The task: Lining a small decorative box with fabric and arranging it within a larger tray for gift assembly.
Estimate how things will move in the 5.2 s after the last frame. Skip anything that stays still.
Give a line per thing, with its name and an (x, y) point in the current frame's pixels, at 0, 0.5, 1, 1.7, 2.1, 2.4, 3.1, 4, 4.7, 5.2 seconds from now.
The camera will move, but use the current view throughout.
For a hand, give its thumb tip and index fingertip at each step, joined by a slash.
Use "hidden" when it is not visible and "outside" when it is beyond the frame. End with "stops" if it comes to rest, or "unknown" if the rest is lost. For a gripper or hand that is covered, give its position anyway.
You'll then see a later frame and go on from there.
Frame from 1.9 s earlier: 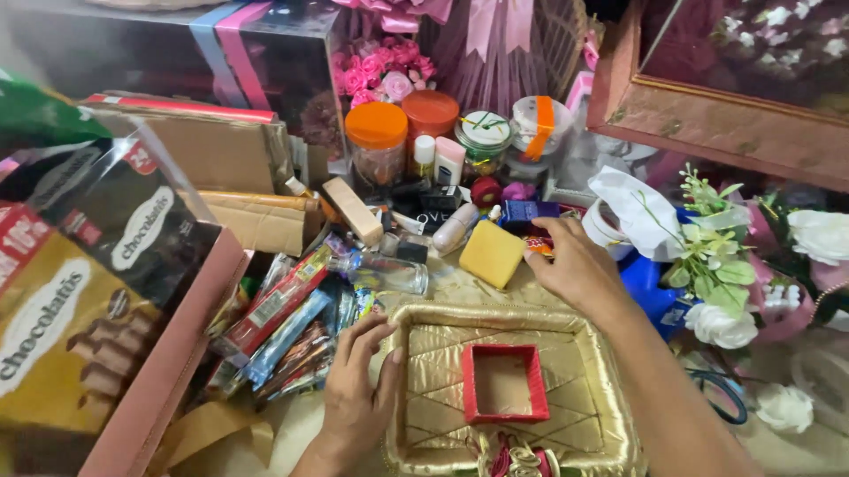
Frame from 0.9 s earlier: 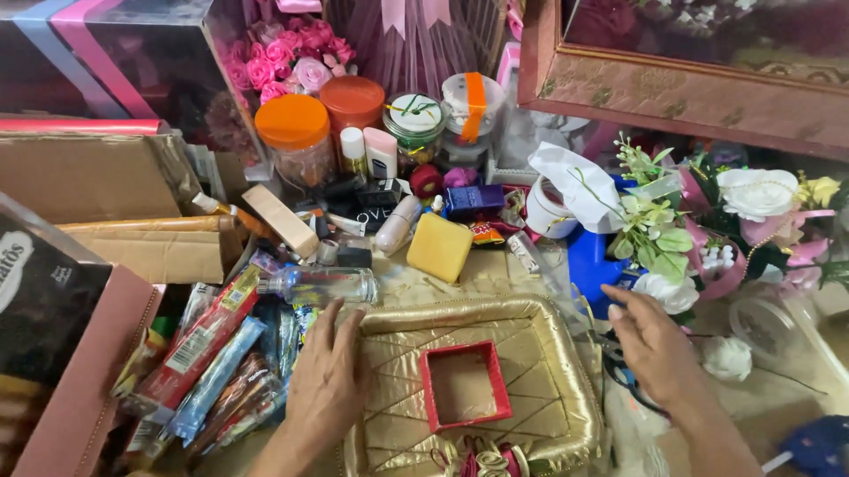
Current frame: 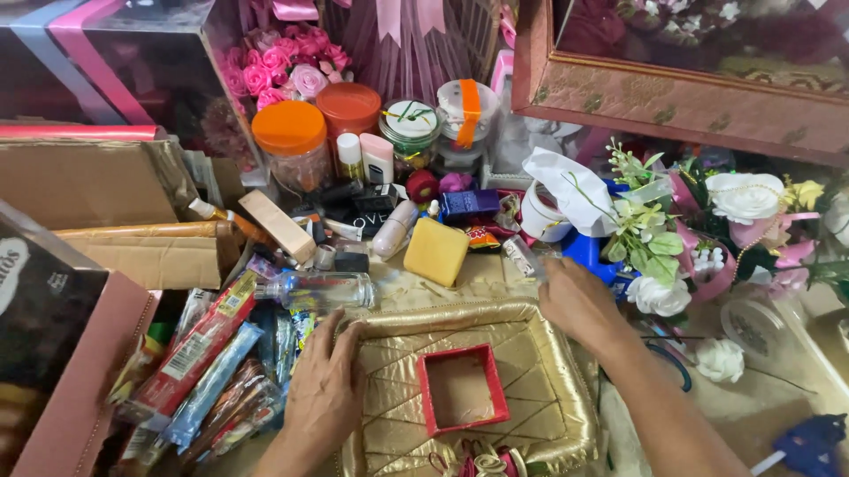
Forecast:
maroon ribbon bow with white flower: (508, 211) (508, 211) (508, 211) (500, 208) (498, 209) (491, 215) (489, 121) (770, 149) (748, 157) (722, 167)
right hand: (544, 287)/(541, 262) (548, 258)/(534, 244) (516, 244)/(508, 242) (515, 226)/(508, 228) (504, 232)/(490, 225) (516, 210)/(502, 211) (517, 130)/(515, 109) (783, 128)/(798, 141) (686, 170)/(687, 153) (512, 276)/(508, 255)

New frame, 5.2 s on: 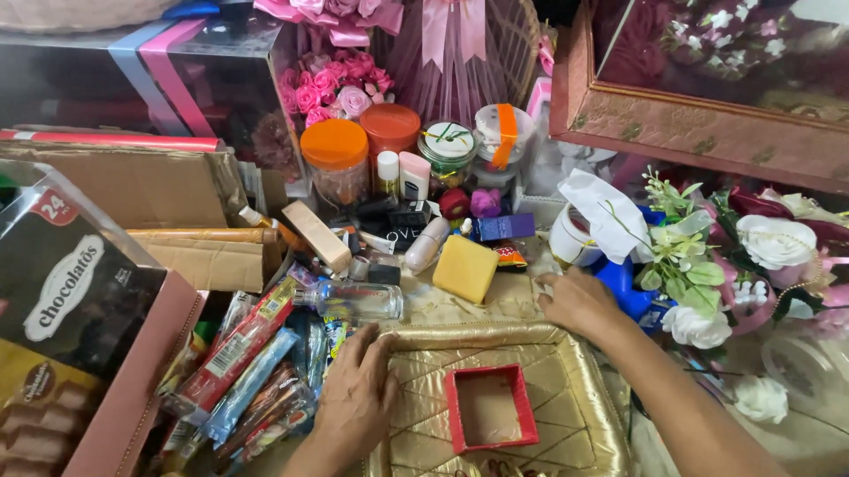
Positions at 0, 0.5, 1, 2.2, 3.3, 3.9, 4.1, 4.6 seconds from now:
small clear spray bottle: (547, 282) (532, 235) (534, 217) (532, 226) stops
red fabric square with beige backing: (515, 295) (515, 295) (515, 295) (512, 295) (469, 265) (465, 276) (466, 273) (470, 285)
left hand: (392, 372)/(391, 338) (391, 371)/(392, 338) (390, 371)/(391, 337) (400, 370)/(399, 340) (400, 373)/(399, 343) (401, 372)/(397, 343) (404, 373)/(399, 343) (421, 343)/(400, 303)
right hand: (539, 300)/(535, 279) (530, 268)/(517, 244) (520, 255)/(520, 222) (526, 307)/(517, 286) (489, 263)/(471, 231) (482, 280)/(480, 253) (481, 280)/(478, 245) (489, 291)/(474, 262)

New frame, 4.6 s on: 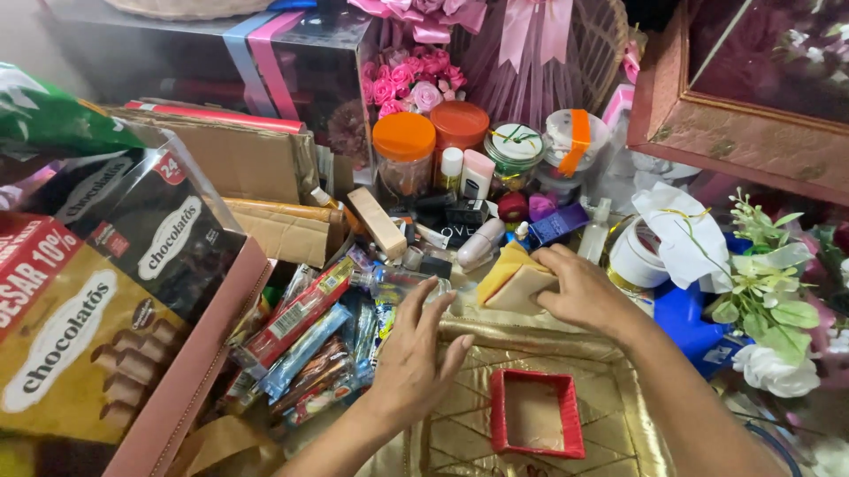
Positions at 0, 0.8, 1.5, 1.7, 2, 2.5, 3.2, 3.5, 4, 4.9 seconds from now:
yellow square sponge: (507, 270) (461, 260) (446, 268) stops
red fabric square with beige backing: (521, 289) (504, 275) (551, 396) (542, 387) (563, 413) (556, 406) (570, 425) (554, 395) (554, 338) (548, 321)
left hand: (469, 337)/(453, 296) (448, 258)/(453, 272) (533, 389)/(542, 357) (516, 386)/(528, 368) (534, 405)/(554, 376) (530, 401)/(546, 368) (518, 401)/(557, 381) (541, 348)/(551, 361) (524, 305)/(544, 314) (550, 347)/(551, 331)
right hand: (541, 298)/(529, 266) (537, 276)/(537, 273) (594, 406)/(594, 400) (624, 423)/(605, 376) (598, 404)/(589, 329) (585, 414)/(584, 335) (584, 398)/(587, 402) (561, 368)/(569, 359) (569, 325)/(569, 318) (558, 321)/(572, 339)

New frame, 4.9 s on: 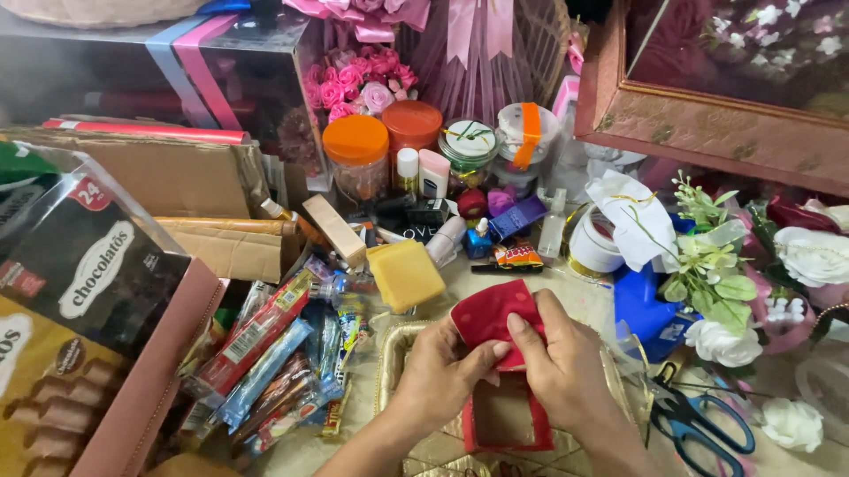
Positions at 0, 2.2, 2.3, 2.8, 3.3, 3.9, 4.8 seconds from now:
red fabric square with beige backing: (497, 321) (477, 300) (472, 303) (438, 291) stops
small round red velvet box: (472, 203) (472, 203) (472, 203) (467, 203) (469, 256) (471, 288) (480, 298)
left hand: (508, 343)/(508, 327) (455, 311)/(456, 268) (453, 309)/(458, 270) (449, 299)/(450, 270) (464, 278)/(443, 231) (416, 264)/(427, 253) (463, 282)/(493, 272)
right hand: (515, 317)/(530, 333) (598, 233)/(583, 228) (524, 208)/(513, 206) (478, 207)/(477, 192) (488, 263)/(486, 256) (490, 298)/(494, 298) (480, 314)/(477, 281)

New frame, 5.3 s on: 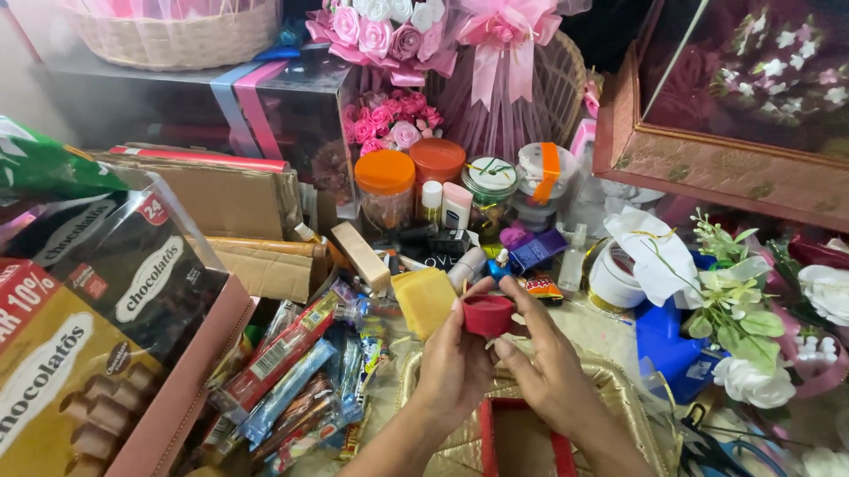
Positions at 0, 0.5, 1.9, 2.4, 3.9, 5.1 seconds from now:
small round red velvet box: (488, 315) (504, 333) (478, 339) (472, 337) (468, 318) (467, 331)
left hand: (461, 302)/(493, 282) (484, 328)/(501, 301) (450, 302)/(476, 315) (442, 298)/(469, 311) (462, 306)/(478, 303) (480, 326)/(481, 316)
right hand: (498, 340)/(501, 280) (508, 349)/(510, 289) (485, 369)/(485, 322) (466, 382)/(467, 327) (502, 353)/(473, 313) (676, 411)/(672, 402)

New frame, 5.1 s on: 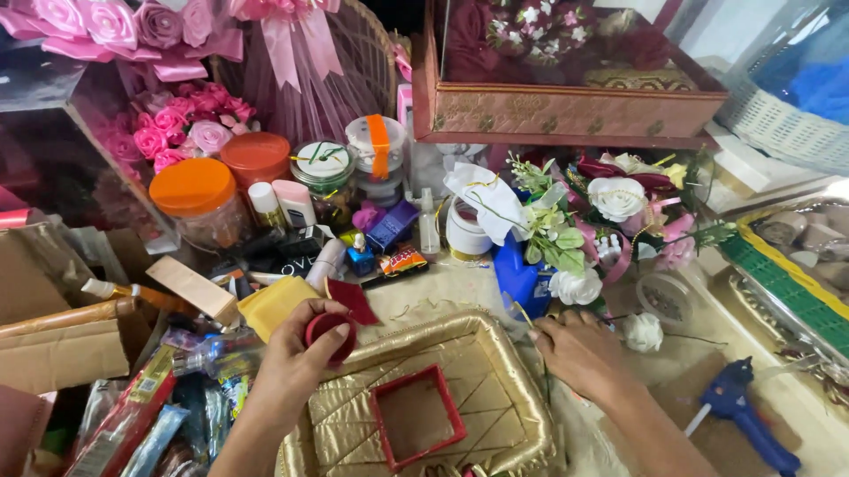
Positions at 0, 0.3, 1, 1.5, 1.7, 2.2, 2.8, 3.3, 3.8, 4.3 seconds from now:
small round red velvet box: (330, 337) (326, 336) (324, 334) (326, 334) (324, 333) (330, 330) (354, 338) (358, 349) (355, 358) (346, 362)
yellow craft knife: (525, 315) (524, 313) (586, 317) (557, 323) (521, 317) (515, 337) stops
thin green floral wire: (568, 332) (568, 332) (568, 332) (575, 331) (577, 331) (583, 331) (371, 330) (396, 379) (353, 388) (352, 392)
left hand: (344, 326)/(344, 315) (340, 324)/(343, 314) (339, 322)/(339, 311) (339, 322)/(340, 312) (339, 321)/(339, 310) (320, 309)/(343, 301) (327, 310)/(364, 305) (332, 313)/(374, 318) (322, 307)/(369, 326) (328, 307)/(370, 339)
right hand: (537, 331)/(535, 324) (533, 318)/(546, 326) (583, 325)/(591, 328) (582, 347)/(579, 336) (564, 335)/(553, 322) (559, 368)/(556, 357) (471, 364)/(433, 359) (399, 340)/(373, 347) (384, 355)/(362, 366) (374, 363)/(357, 372)

